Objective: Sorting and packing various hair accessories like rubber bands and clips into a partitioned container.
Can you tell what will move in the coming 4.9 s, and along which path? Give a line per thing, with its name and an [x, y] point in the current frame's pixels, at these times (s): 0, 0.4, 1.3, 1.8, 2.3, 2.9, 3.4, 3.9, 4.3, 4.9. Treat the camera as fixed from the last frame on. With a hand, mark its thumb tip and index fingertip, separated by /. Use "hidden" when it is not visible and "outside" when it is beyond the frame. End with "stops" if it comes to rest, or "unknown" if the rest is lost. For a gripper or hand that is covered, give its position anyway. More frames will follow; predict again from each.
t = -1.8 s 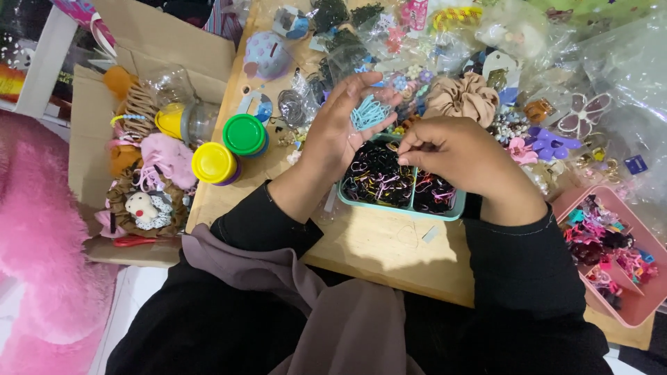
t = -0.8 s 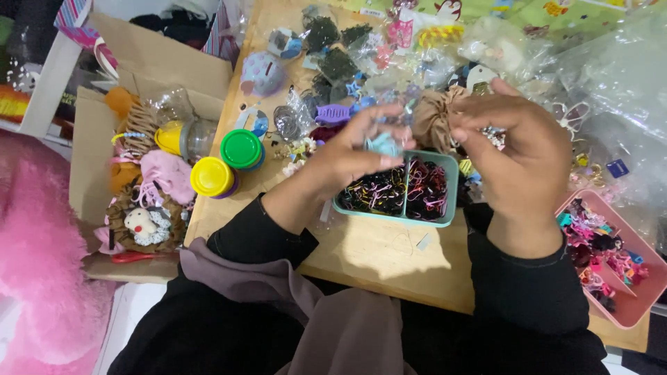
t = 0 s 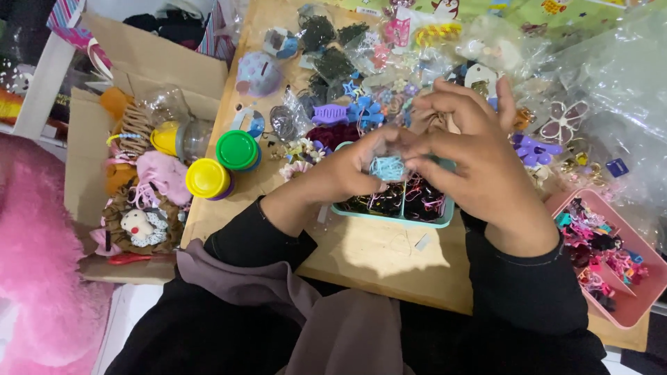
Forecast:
clear plastic bag of light blue rubber bands: [388, 166] [361, 121] [354, 116] [352, 117] [351, 115] [354, 116] [354, 116] [362, 124] [385, 163] [382, 158]
small light blue rubber band: hidden hidden hidden hidden hidden hidden hidden [385, 172] [417, 137] hidden
left hand: [387, 183]/[415, 143] [375, 140]/[369, 89] [363, 130]/[359, 88] [360, 127]/[357, 87] [358, 127]/[357, 86] [360, 130]/[361, 88] [363, 127]/[361, 88] [368, 143]/[372, 93] [388, 186]/[410, 143] [387, 179]/[405, 140]
right hand: [406, 161]/[403, 161] [437, 137]/[434, 141] [387, 175]/[381, 174] [383, 172]/[400, 189] [378, 189]/[369, 192] [392, 173]/[372, 165] [385, 179]/[380, 180] [399, 165]/[386, 168] [428, 134]/[426, 138] [402, 168]/[403, 132]

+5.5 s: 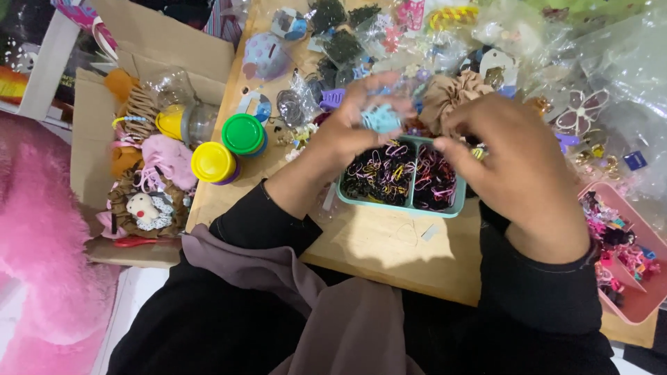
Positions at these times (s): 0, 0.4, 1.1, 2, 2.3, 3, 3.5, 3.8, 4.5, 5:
clear plastic bag of light blue rubber bands: [381, 116] [374, 105] [371, 102] [369, 100] [369, 100] [368, 100] [367, 99] [369, 100] [363, 98] [360, 94]
left hand: [393, 137]/[396, 76] [384, 121]/[382, 72] [378, 120]/[378, 69] [377, 119]/[376, 67] [375, 121]/[376, 67] [373, 122]/[375, 67] [373, 119]/[375, 65] [374, 121]/[377, 65] [375, 116]/[371, 65] [373, 110]/[369, 59]
right hand: [436, 141]/[446, 130] [407, 183]/[392, 196] [388, 181]/[367, 174] [390, 155]/[390, 148] [383, 178]/[379, 186] [391, 162]/[401, 165] [387, 172]/[387, 177] [388, 163]/[383, 165] [375, 162]/[366, 152] [369, 155]/[373, 160]

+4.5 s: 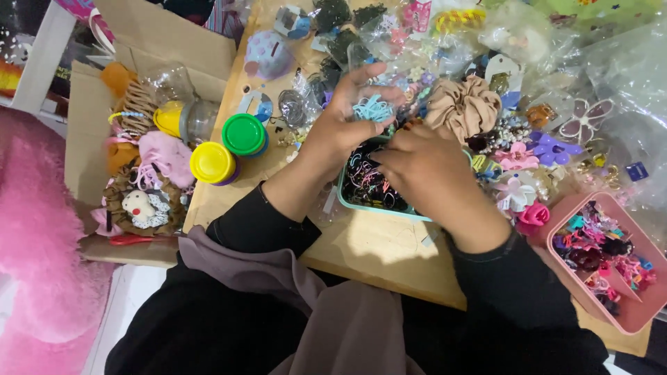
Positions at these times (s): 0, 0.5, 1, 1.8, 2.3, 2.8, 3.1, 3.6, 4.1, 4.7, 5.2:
clear plastic bag of light blue rubber bands: [372, 104] [370, 100] [367, 99] [374, 101] [370, 101] [369, 101] [377, 108] [395, 142] [390, 118] [399, 121] [398, 120]
small light blue rubber band: hidden hidden hidden hidden hidden hidden [399, 167] [425, 130] hidden hidden hidden
left hand: [384, 123]/[382, 70] [383, 118]/[380, 65] [372, 118]/[377, 63] [381, 123]/[383, 66] [375, 120]/[382, 66] [373, 122]/[379, 65] [380, 133]/[388, 67] [388, 163]/[420, 109] [396, 135]/[405, 88] [405, 133]/[410, 90] [403, 136]/[408, 90]
right hand: [381, 168]/[372, 159] [375, 160]/[378, 166] [374, 166]/[375, 174] [397, 163]/[394, 165] [383, 183]/[383, 176] [394, 171]/[389, 171] [407, 160]/[397, 163] [432, 127]/[431, 123] [479, 154]/[484, 145] [415, 230]/[420, 199] [461, 187]/[456, 192]

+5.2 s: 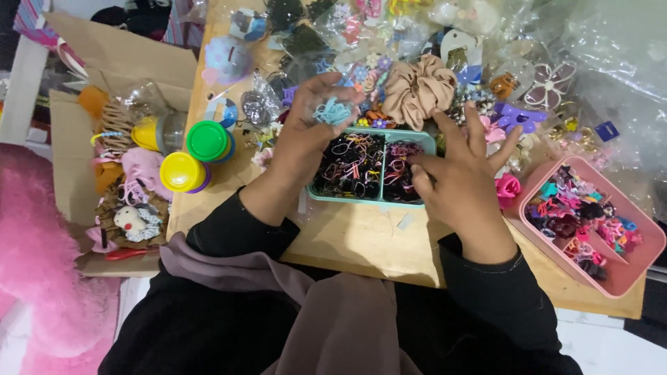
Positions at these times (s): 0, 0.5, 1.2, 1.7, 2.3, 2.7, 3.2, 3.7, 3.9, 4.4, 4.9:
clear plastic bag of light blue rubber bands: [332, 109] [332, 108] [332, 108] [332, 108] [331, 105] [323, 106] [310, 102] [310, 98] [312, 99] [338, 124] [347, 139]
left hand: [339, 124]/[337, 78] [340, 121]/[337, 78] [335, 126]/[335, 78] [335, 126]/[336, 79] [333, 123]/[334, 77] [332, 122]/[328, 77] [319, 121]/[310, 72] [316, 119]/[309, 68] [317, 119]/[310, 70] [337, 145]/[351, 88] [345, 156]/[367, 113]
right hand: [413, 167]/[410, 173] [401, 193]/[416, 163] [412, 171]/[410, 149] [421, 159]/[421, 135] [414, 160]/[398, 143] [373, 179]/[356, 193] [351, 179]/[337, 178] [342, 180]/[332, 184] [336, 168]/[346, 180] [376, 137]/[373, 126] [385, 107]/[376, 100]

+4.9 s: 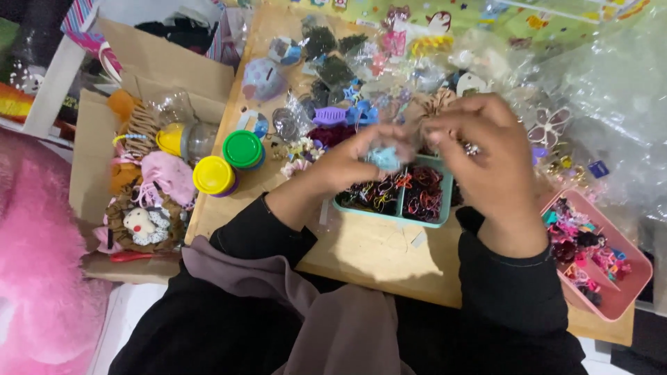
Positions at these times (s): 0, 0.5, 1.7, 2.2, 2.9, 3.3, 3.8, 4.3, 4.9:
clear plastic bag of light blue rubber bands: [385, 156] [366, 126] [365, 122] [365, 123] [373, 131] [361, 118] stops
small light blue rubber band: hidden hidden [378, 173] [389, 163] hidden hidden hidden hidden hidden
left hand: [382, 171]/[405, 134] [373, 138]/[375, 105] [371, 138]/[373, 99] [370, 142]/[375, 103] [382, 147]/[385, 108] [369, 134]/[365, 98] stops
right hand: [434, 128]/[428, 122] [388, 194]/[391, 194] [387, 173]/[382, 171] [394, 156]/[388, 158] [423, 130]/[422, 142] [392, 197]/[388, 194] [389, 186]/[384, 189] [392, 160]/[382, 160] [400, 155]/[402, 164]

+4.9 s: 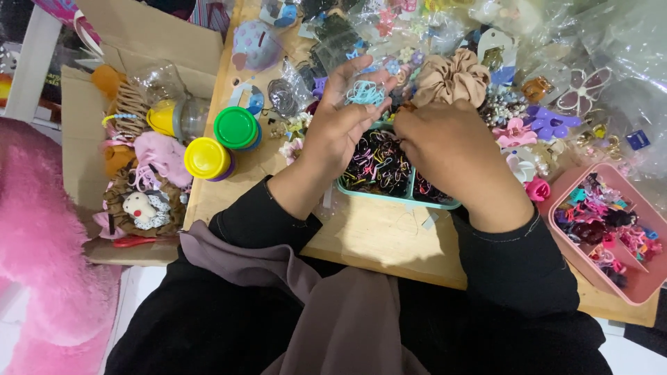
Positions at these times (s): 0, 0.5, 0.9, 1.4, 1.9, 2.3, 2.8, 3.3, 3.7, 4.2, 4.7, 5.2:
clear plastic bag of light blue rubber bands: [366, 90] [363, 87] [397, 136] [367, 92] [362, 87] [361, 87] [361, 87] [346, 83] [347, 81] [361, 95] [390, 115] [401, 144]
small light blue rubber band: hidden [387, 157] [445, 119] hidden hidden hidden hidden hidden hidden hidden hidden hidden
left hand: [373, 109]/[367, 63] [368, 106]/[365, 61] [401, 157]/[421, 116] [379, 106]/[369, 82] [372, 106]/[364, 65] [369, 106]/[362, 64] [368, 105]/[361, 62] [357, 99]/[343, 58] [358, 98]/[344, 56] [373, 112]/[363, 72] [402, 136]/[408, 88] [409, 167]/[431, 122]
right hand: [412, 132]/[414, 143] [397, 144]/[397, 158] [459, 127]/[464, 125] [446, 135]/[447, 144] [416, 172]/[391, 173] [383, 157]/[368, 150] [385, 139]/[388, 140] [371, 157]/[364, 149] [395, 167]/[384, 156] [397, 166]/[383, 156] [420, 160]/[414, 157] [474, 144]/[470, 136]

